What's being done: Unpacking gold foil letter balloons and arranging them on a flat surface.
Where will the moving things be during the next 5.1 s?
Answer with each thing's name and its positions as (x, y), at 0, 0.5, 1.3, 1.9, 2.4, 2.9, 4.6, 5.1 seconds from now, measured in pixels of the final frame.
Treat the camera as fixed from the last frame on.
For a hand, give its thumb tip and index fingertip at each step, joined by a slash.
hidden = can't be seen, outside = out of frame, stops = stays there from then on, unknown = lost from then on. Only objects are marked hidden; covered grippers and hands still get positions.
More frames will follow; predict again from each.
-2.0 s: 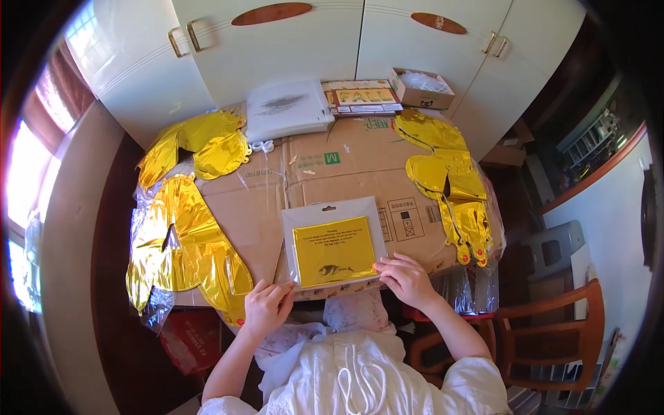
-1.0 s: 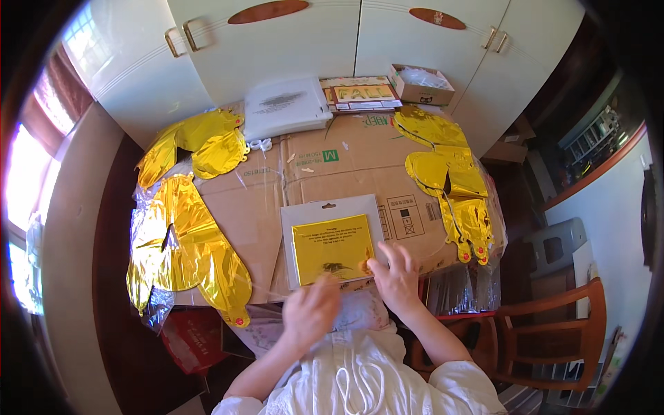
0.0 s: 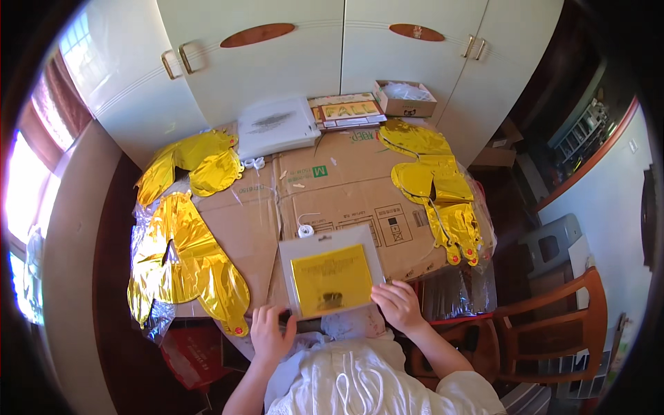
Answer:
clear packet with folded gold balloons: (331, 274) (331, 284) (331, 277) (340, 305) (331, 334) (337, 351) (334, 343) (333, 345)
left hand: (290, 316)/(284, 307) (289, 313)/(287, 310) (286, 295)/(287, 288) (283, 318)/(286, 306) (289, 345)/(294, 340) (303, 359)/(302, 356) (310, 358)/(314, 348) (311, 360)/(315, 349)
right hand: (380, 302)/(373, 294) (397, 315)/(409, 282) (369, 282)/(373, 255) (381, 294)/(378, 283) (367, 321)/(381, 300) (384, 339)/(380, 333) (350, 345)/(340, 342) (353, 345)/(344, 340)

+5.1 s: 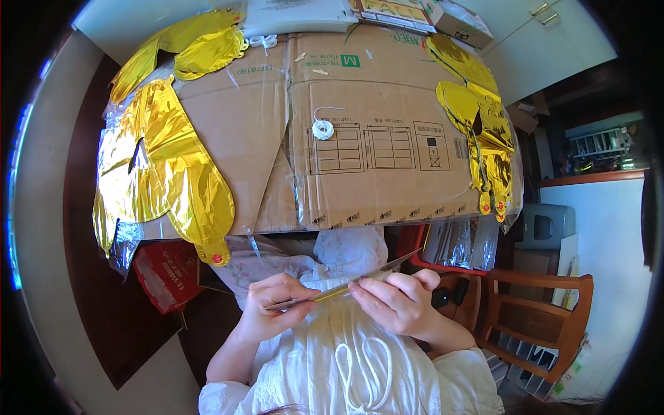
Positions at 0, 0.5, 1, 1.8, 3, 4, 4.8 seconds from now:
clear packet with folded gold balloons: (340, 289) (334, 287) (333, 288) (349, 320) (356, 305) (350, 315) (347, 318)
left hand: (309, 305)/(316, 293) (309, 290)/(313, 284) (312, 292)/(310, 286) (312, 334)/(322, 320) (315, 328)/(323, 315) (309, 338)/(319, 323) (304, 331)/(308, 315)
right hand: (364, 293)/(357, 288) (354, 287)/(352, 278) (356, 285)/(352, 277) (367, 327)/(371, 323) (361, 328)/(378, 312) (353, 329)/(371, 329) (362, 331)/(366, 331)

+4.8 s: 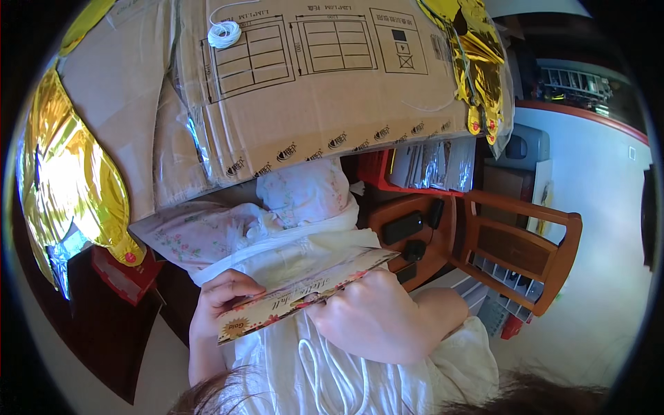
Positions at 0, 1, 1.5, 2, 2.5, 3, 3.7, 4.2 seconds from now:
clear packet with folded gold balloons: (308, 289) (275, 215) (349, 153) (394, 239) (416, 147) (406, 144) (393, 145) (392, 150)
left hand: (261, 312)/(261, 289) (220, 242)/(227, 219) (271, 190)/(281, 175) (356, 229)/(366, 210) (305, 210)/(307, 196) (289, 210)/(293, 198) (284, 213)/(285, 201) (278, 213)/(280, 200)
right hand: (330, 311)/(334, 309) (348, 238)/(332, 191) (421, 196)/(398, 174) (418, 266)/(421, 240) (423, 165)/(425, 161) (415, 155)/(423, 149) (391, 156)/(396, 154) (408, 148)/(412, 145)

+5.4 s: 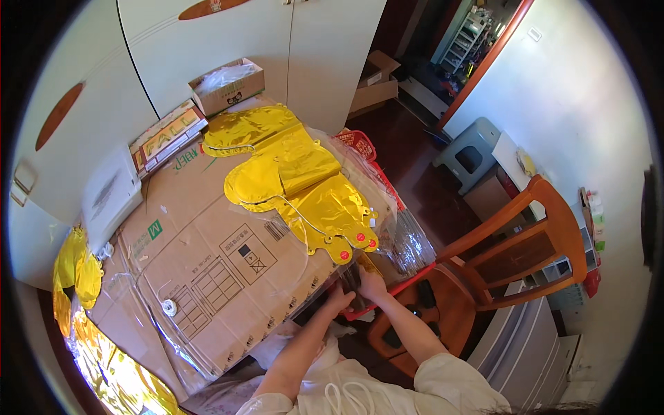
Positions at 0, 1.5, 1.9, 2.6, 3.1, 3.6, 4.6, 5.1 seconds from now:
small coil of white ribbon: (169, 307) (169, 307) (169, 307) (169, 307) (169, 307) (169, 307) (179, 298) (152, 281)
left hand: (354, 292)/(340, 275) (349, 296)/(346, 268) (346, 293)/(326, 267) (352, 295)/(331, 272) (355, 294)/(334, 275) (356, 303)/(346, 290) outside outside
right hand: (358, 286)/(361, 268) (398, 242)/(417, 231) (371, 254)/(385, 238) (395, 252)/(406, 228) (395, 253)/(399, 236) (397, 246)/(410, 230) (188, 304)/(164, 286) (154, 277)/(155, 273)

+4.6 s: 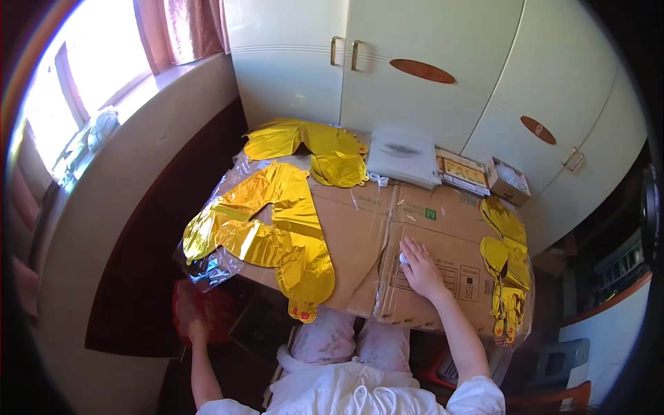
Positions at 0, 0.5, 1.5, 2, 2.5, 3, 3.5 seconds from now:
small coil of white ribbon: (404, 258) (396, 231) hidden hidden hidden hidden hidden
left hand: (205, 311)/(195, 297) (207, 318)/(209, 318) (204, 320)/(200, 315) (182, 279)/(172, 268) (189, 260)/(177, 248) (191, 257)/(180, 245) (188, 261)/(178, 252)
right hand: (401, 266)/(402, 242) (399, 231)/(401, 229) (308, 299)/(309, 296) (210, 265)/(209, 258) (204, 247)/(207, 246) (204, 248)/(202, 234) (205, 247)/(209, 246)

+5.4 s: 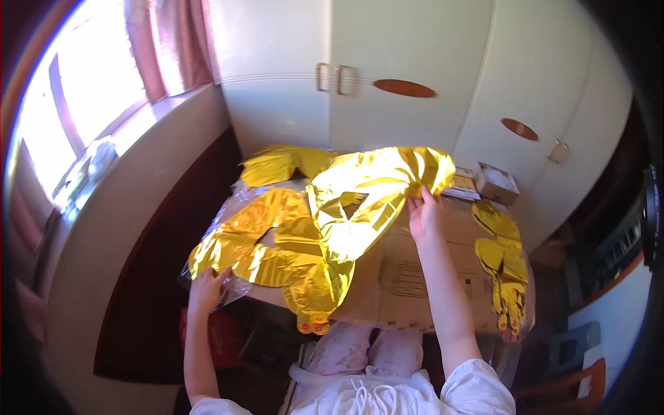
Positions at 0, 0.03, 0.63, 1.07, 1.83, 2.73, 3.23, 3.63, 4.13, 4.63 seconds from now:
gold foil letter A balloon: (358, 211) (370, 214) (433, 270) (430, 269) (425, 268) (430, 275) (417, 268) stops
gold foil letter L balloon: (503, 270) (503, 270) (503, 270) (503, 270) (503, 270) (503, 270) (503, 270) (503, 270) (511, 273) (568, 212)
left hand: (224, 283)/(230, 270) (224, 283)/(229, 270) (389, 298)/(394, 270) (385, 302)/(387, 271) (367, 296)/(369, 261) (363, 296)/(353, 287) (337, 285)/(334, 260) (370, 279)/(375, 253) (488, 289)/(497, 274) (492, 294)/(499, 275)
right hand: (419, 182)/(423, 178) (434, 195)/(438, 190) (475, 297)/(480, 293) (490, 310)/(504, 308) (448, 318)/(458, 298) (456, 326)/(465, 306) (445, 323)/(451, 304) (510, 282)/(505, 275) (515, 263)/(518, 259) (586, 202)/(586, 204)

